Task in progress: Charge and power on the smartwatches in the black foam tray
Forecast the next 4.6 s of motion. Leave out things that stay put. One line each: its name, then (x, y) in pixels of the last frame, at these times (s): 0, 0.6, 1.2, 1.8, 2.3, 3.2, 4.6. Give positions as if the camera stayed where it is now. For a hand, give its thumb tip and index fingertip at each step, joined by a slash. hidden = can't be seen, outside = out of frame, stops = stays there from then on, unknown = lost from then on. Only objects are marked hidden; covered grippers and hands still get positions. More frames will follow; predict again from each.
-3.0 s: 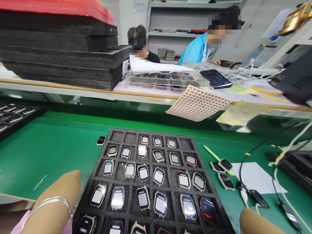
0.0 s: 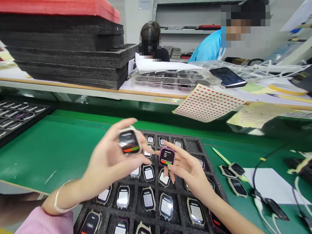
silver smartwatch: hidden (144, 147) (143, 148) (142, 149) (143, 149) (134, 138) hidden
purple smartwatch: (167, 156) (166, 155) (166, 156) (167, 161) (166, 160) (191, 145) (195, 145)
silver smartwatch: (150, 140) (150, 140) (150, 140) (150, 140) (150, 140) (150, 140) (142, 136)
silver smartwatch: (178, 144) (178, 144) (178, 144) (178, 144) (178, 144) (178, 144) (167, 143)
right hand: (168, 163)/(164, 141) (167, 161)/(163, 141) (166, 163)/(163, 141) (170, 159)/(162, 147) (164, 170)/(162, 145) (189, 146)/(185, 140) (165, 149)/(165, 134)

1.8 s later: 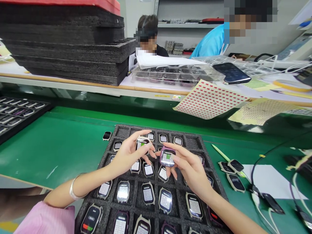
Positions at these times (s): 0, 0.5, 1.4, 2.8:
silver smartwatch: (142, 145) (144, 145) (135, 135) hidden
purple smartwatch: (168, 157) (167, 156) (192, 141) (196, 141)
silver smartwatch: (150, 136) (150, 136) (150, 136) (143, 133)
silver smartwatch: (178, 140) (178, 140) (178, 140) (168, 139)
left hand: (151, 144)/(152, 131) (154, 155)/(152, 129) (139, 138)/(140, 131) (146, 144)/(150, 126)
right hand: (171, 155)/(163, 143) (165, 166)/(163, 141) (190, 143)/(186, 136) (166, 146)/(166, 131)

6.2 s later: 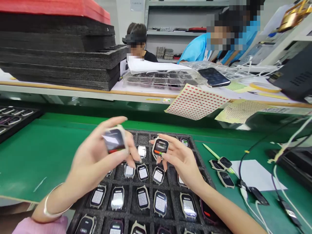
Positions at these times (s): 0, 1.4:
silver smartwatch: (160, 147) (161, 153)

